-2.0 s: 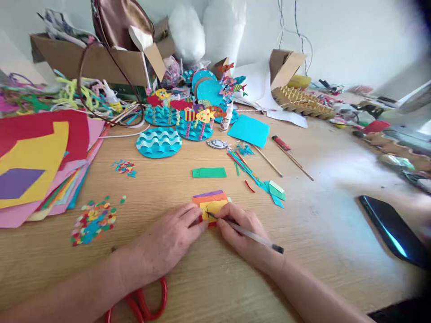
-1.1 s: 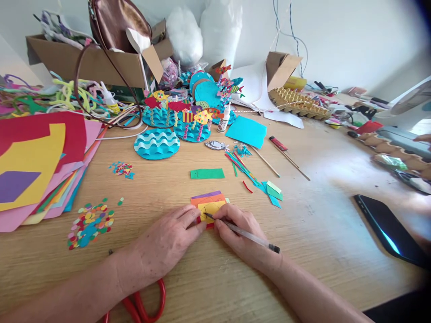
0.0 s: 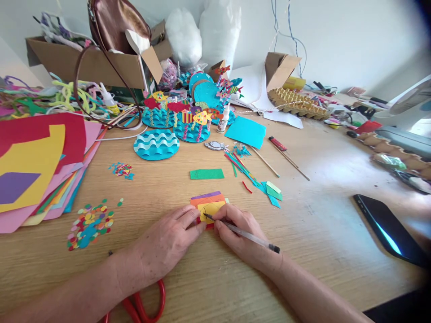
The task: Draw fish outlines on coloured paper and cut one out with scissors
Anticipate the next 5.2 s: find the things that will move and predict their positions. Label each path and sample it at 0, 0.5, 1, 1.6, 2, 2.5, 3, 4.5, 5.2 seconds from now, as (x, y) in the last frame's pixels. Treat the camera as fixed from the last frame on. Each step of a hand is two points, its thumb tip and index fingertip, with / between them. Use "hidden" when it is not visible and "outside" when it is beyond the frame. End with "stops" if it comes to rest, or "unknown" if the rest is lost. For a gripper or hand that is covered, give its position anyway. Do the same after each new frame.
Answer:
clear pen with black tip: (242, 232) (242, 232) (242, 233) (242, 232) (242, 232) (242, 232) (251, 221) (262, 213) (246, 218)
small yellow paper rectangle: (209, 211) (209, 211) (210, 211) (210, 211) (209, 211) (210, 211) (212, 212) (212, 174) (204, 172)
left hand: (195, 231)/(205, 229) (195, 230)/(205, 229) (195, 230)/(206, 229) (194, 231)/(207, 229) (194, 231)/(207, 229) (195, 232)/(206, 229) (196, 231)/(205, 229) (199, 170)/(203, 170) (194, 164)/(200, 160)
right hand: (220, 222)/(216, 225) (221, 222)/(217, 226) (221, 221)/(217, 225) (221, 222)/(217, 226) (221, 221)/(217, 225) (221, 221)/(217, 224) (228, 206)/(220, 206) (242, 204)/(242, 193) (234, 210)/(228, 202)

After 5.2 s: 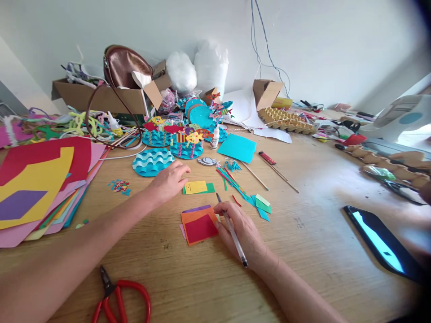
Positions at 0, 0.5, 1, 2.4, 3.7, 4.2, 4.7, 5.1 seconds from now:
clear pen with black tip: (232, 231) (236, 245) (230, 246) (233, 249) (237, 245) (234, 244) (257, 224) (240, 225)
small yellow paper rectangle: (196, 187) (196, 187) (196, 187) (196, 187) (197, 186) (199, 187) (200, 190) (204, 227)
left hand: (186, 179)/(192, 176) (184, 242)/(194, 249) unknown
right hand: (221, 223)/(215, 215) (215, 230)/(208, 230) (210, 236)/(206, 237) (215, 234)/(209, 236) (219, 224)/(212, 225) (216, 225)/(210, 226) (231, 210)/(231, 204) (218, 221)/(220, 213)

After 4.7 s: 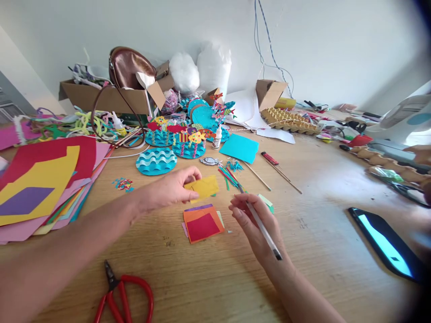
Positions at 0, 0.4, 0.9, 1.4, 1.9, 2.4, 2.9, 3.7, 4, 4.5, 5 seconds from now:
clear pen with black tip: (259, 223) (242, 224) (229, 226) (248, 233) (231, 247) (229, 249) (228, 248) (231, 248) (232, 248) (234, 248) (236, 248)
small yellow paper rectangle: (202, 188) (206, 225) stops
left hand: (198, 195)/(200, 184) (201, 234)/(207, 221) (189, 237)/(199, 246) (191, 242)/(200, 244) (192, 241)/(201, 240) (192, 242)/(202, 239) (191, 241)/(201, 239) (190, 241)/(202, 239) stops
right hand: (233, 208)/(233, 203) (220, 220)/(222, 212) (218, 221)/(216, 214) (224, 217)/(216, 217) (215, 235)/(211, 236) (214, 235)/(208, 236) (214, 235)/(208, 236) (216, 235)/(211, 236) (218, 234)/(213, 236) stops

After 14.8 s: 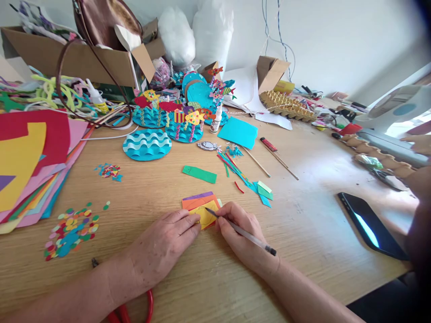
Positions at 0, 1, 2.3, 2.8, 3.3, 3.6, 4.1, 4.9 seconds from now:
clear pen with black tip: (240, 231) (242, 231) (249, 243) (248, 243) (247, 244) (248, 244) (251, 243) (255, 243)
right hand: (221, 220)/(219, 222) (223, 220)/(220, 221) (224, 233)/(222, 236) (224, 233)/(221, 236) (224, 234)/(221, 237) (224, 234)/(221, 237) (227, 232)/(225, 235) (230, 231)/(228, 233)

